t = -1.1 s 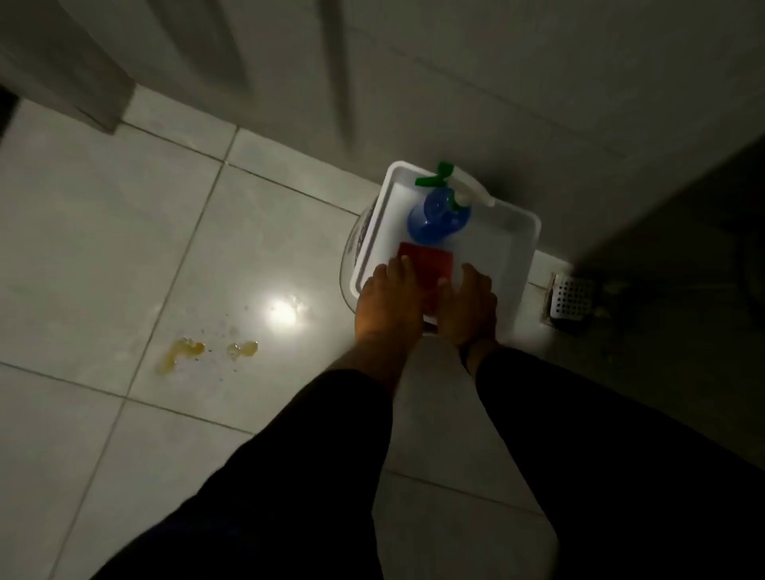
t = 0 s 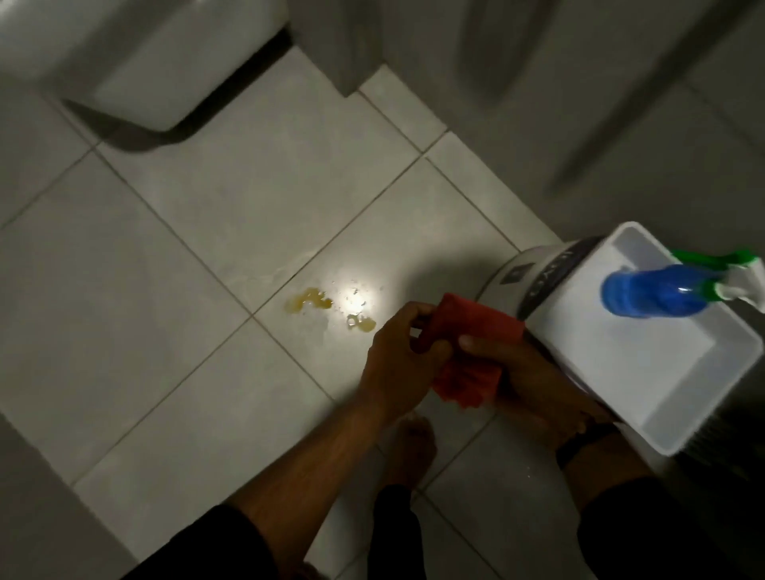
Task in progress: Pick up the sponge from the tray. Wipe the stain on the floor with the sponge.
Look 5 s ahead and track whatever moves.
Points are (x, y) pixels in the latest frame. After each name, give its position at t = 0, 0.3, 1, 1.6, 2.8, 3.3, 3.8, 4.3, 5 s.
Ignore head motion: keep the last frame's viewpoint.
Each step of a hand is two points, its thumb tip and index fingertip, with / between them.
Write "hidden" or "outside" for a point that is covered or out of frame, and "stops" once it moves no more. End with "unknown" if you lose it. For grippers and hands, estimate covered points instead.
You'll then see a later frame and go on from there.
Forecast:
red sponge cloth: (470, 347) (360, 332) (344, 254) (314, 349) (375, 311) (362, 274) (333, 254) (276, 251) (316, 385)
left hand: (433, 345)/(432, 317) (306, 345)/(289, 326) (268, 356)/(248, 334) stops
right hand: (445, 342)/(429, 321) (356, 324)/(349, 323) (339, 267)/(346, 239) (303, 353)/(304, 320) (355, 314)/(372, 289) (342, 283)/(364, 258) (311, 267)/(320, 240) (266, 268)/(267, 239) (318, 398)/(304, 377)

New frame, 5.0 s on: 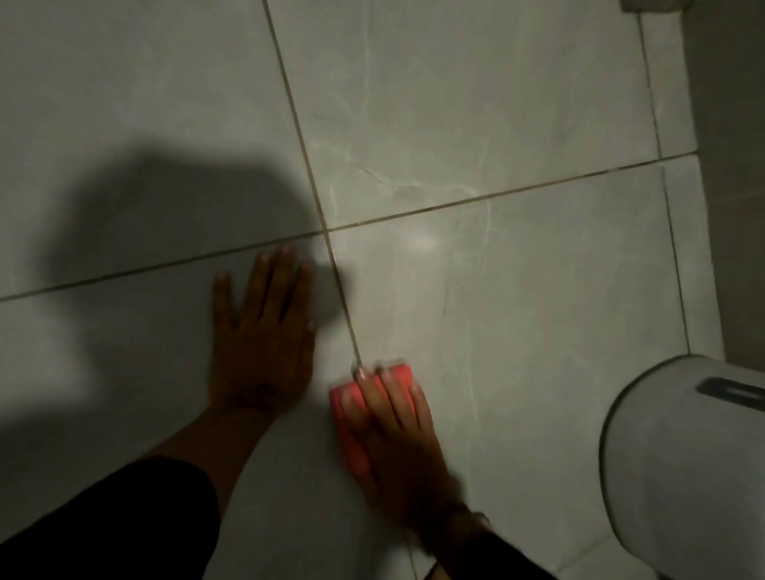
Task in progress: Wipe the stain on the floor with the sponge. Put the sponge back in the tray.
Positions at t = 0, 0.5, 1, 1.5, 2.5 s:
red sponge cloth: (372, 413) (370, 425) (473, 171) (510, 295) outside
left hand: (303, 322)/(294, 263) (304, 322)/(296, 262) (303, 321)/(295, 263) (304, 321)/(297, 264) outside
right hand: (364, 437)/(355, 389) (342, 450)/(340, 399) (423, 194)/(455, 154) (474, 307)/(503, 274) outside

